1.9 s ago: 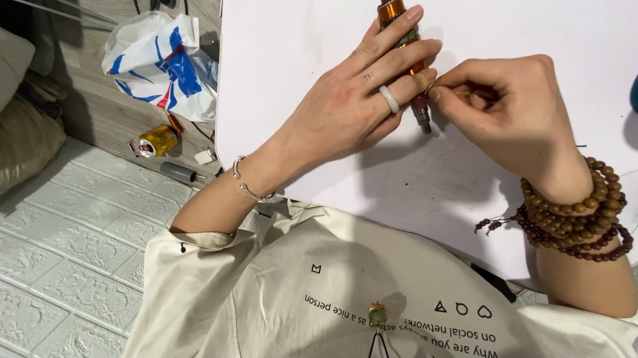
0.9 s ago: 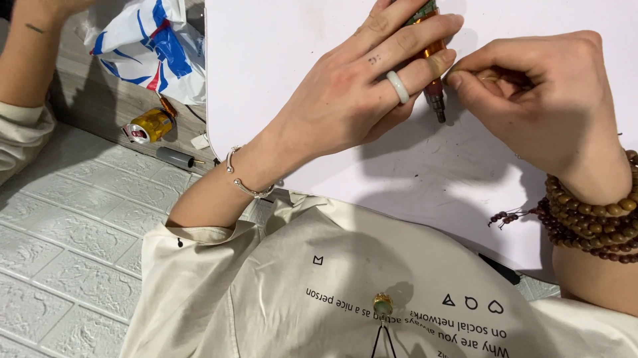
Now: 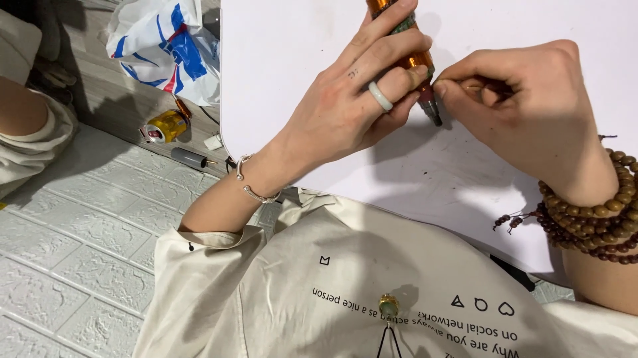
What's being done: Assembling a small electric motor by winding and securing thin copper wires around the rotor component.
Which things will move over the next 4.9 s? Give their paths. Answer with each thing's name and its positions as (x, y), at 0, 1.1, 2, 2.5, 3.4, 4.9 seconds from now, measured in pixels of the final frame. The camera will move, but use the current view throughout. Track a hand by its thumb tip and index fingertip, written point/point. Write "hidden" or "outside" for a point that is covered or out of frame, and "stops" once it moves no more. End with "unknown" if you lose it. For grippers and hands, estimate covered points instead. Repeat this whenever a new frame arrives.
copper-wound motor rotor: (408, 48) (389, 57) (378, 68) (376, 70) (370, 73) (385, 91)
thin copper wire: (433, 86) (422, 84) (408, 90) (404, 95) (397, 100) (412, 108)
left hand: (422, 88)/(424, 75) (406, 91)/(424, 70) (394, 101)/(414, 67) (386, 101)/(404, 72) (388, 106)/(399, 78) (378, 107)/(412, 84)
right hand: (443, 86)/(444, 84) (430, 85)/(428, 81) (418, 91)/(417, 93) (412, 96)/(412, 96) (404, 103)/(405, 100) (422, 112)/(418, 119)

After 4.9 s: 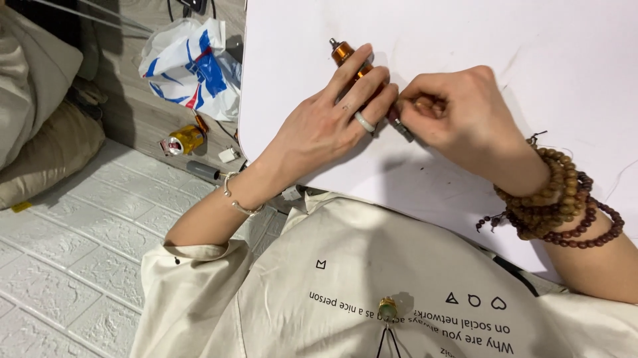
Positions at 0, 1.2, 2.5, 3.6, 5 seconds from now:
copper-wound motor rotor: (370, 87) (411, 17) (402, 18) (399, 20) (381, 36)
thin copper wire: (396, 102) (440, 36) (426, 46) (424, 47) (411, 64)
left hand: (366, 103)/(393, 80) (438, 45)/outside (415, 57)/(431, 17) (412, 56)/(421, 28) (395, 71)/(408, 44)
right hand: (405, 106)/(402, 113) (450, 36)/(447, 41) (435, 46)/(432, 51) (431, 47)/(430, 50) (418, 63)/(419, 66)

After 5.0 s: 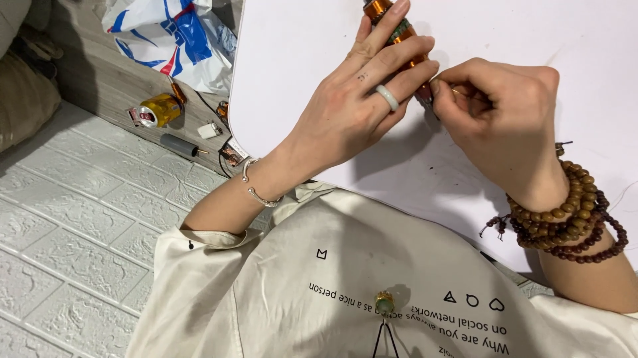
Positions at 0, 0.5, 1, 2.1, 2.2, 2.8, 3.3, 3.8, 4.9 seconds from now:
copper-wound motor rotor: (404, 50) (402, 52) (402, 57) (390, 66) (390, 66) (431, 49) (434, 31) stops
thin copper wire: (433, 83) (427, 86) (422, 90) (419, 95) (419, 95) (461, 78) (469, 62) (468, 63) (454, 68)
left hand: (414, 88)/(435, 63) (414, 90)/(436, 60) (417, 88)/(430, 69) (403, 94)/(419, 79) (402, 98)/(422, 76) (437, 79)/(466, 46) (449, 73)/(480, 22) (450, 75)/(480, 26) (439, 74)/(454, 43)
right hand: (440, 82)/(441, 87) (437, 89)/(436, 93) (429, 92)/(430, 98) (423, 96)/(424, 102) (424, 97)/(424, 101) (472, 78)/(466, 85) (477, 71)/(472, 75) (476, 70)/(472, 75) (462, 72)/(460, 67)

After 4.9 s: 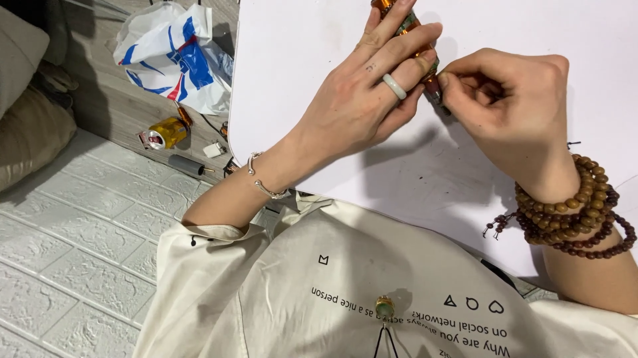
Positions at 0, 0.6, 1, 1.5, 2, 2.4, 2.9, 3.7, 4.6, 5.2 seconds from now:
copper-wound motor rotor: (415, 46) (408, 49) (406, 53) (404, 55) (399, 60) (395, 64) (386, 68) (382, 72) (377, 75) (368, 81)
thin copper wire: (439, 76) (430, 79) (429, 80) (425, 85) (423, 87) (421, 91) (415, 94) (408, 98) (402, 103) (399, 103)
left hand: (425, 82)/(436, 54) (424, 85)/(433, 58) (417, 88)/(434, 57) (415, 96)/(427, 75) (412, 95)/(433, 66) (402, 103)/(424, 77) (401, 99)/(416, 75) (398, 105)/(405, 89) (390, 106)/(403, 94) (386, 108)/(402, 87)
right hand: (446, 79)/(444, 75) (439, 83)/(437, 79) (437, 84)/(434, 78) (437, 87)/(431, 86) (433, 87)/(430, 85) (429, 93)/(423, 89) (424, 98)/(422, 96) (416, 105)/(413, 101) (409, 105)/(406, 104) (406, 102)/(405, 103)

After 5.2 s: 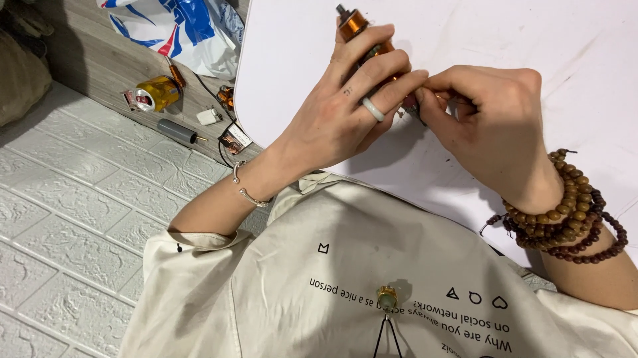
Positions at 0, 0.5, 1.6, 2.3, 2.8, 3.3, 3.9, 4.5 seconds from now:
copper-wound motor rotor: (382, 63) (376, 71) (370, 76) (370, 83) (393, 79) outside outside outside
thin copper wire: (417, 91) (413, 91) (398, 103) (401, 106) (425, 104) (542, 13) outside outside
left hand: (399, 95)/(423, 72) (398, 101)/(415, 75) (380, 111)/(398, 98) (370, 114)/(394, 96) (400, 96)/(423, 82) (512, 9)/outside (502, 20)/outside (500, 10)/outside
right hand: (425, 90)/(424, 91) (419, 93)/(418, 95) (407, 106)/(405, 108) (412, 111)/(407, 113) (435, 106)/(430, 107) (552, 17)/(545, 18) outside outside

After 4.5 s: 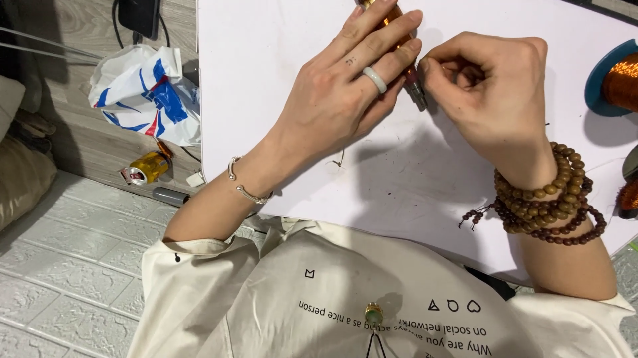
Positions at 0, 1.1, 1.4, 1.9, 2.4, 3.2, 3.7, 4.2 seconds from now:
copper-wound motor rotor: (398, 46) (389, 48) (376, 50) (378, 53) (375, 55) (367, 63) stops
thin copper wire: (420, 63) (409, 72) (407, 71) (402, 77) (400, 80) (393, 86) (396, 84) (391, 88)
left hand: (408, 76)/(420, 40) (400, 80)/(410, 49) (400, 83)/(409, 48) (397, 88)/(405, 55) (387, 89)/(406, 59) (384, 96)/(388, 81) (384, 101)/(397, 72) (378, 101)/(389, 83)
right hand: (427, 63)/(422, 63) (415, 73)/(413, 74) (415, 73)/(412, 74) (409, 80)/(405, 78) (407, 81)/(403, 81) (400, 88)/(396, 88) (400, 88)/(396, 88) (398, 92)/(391, 92)

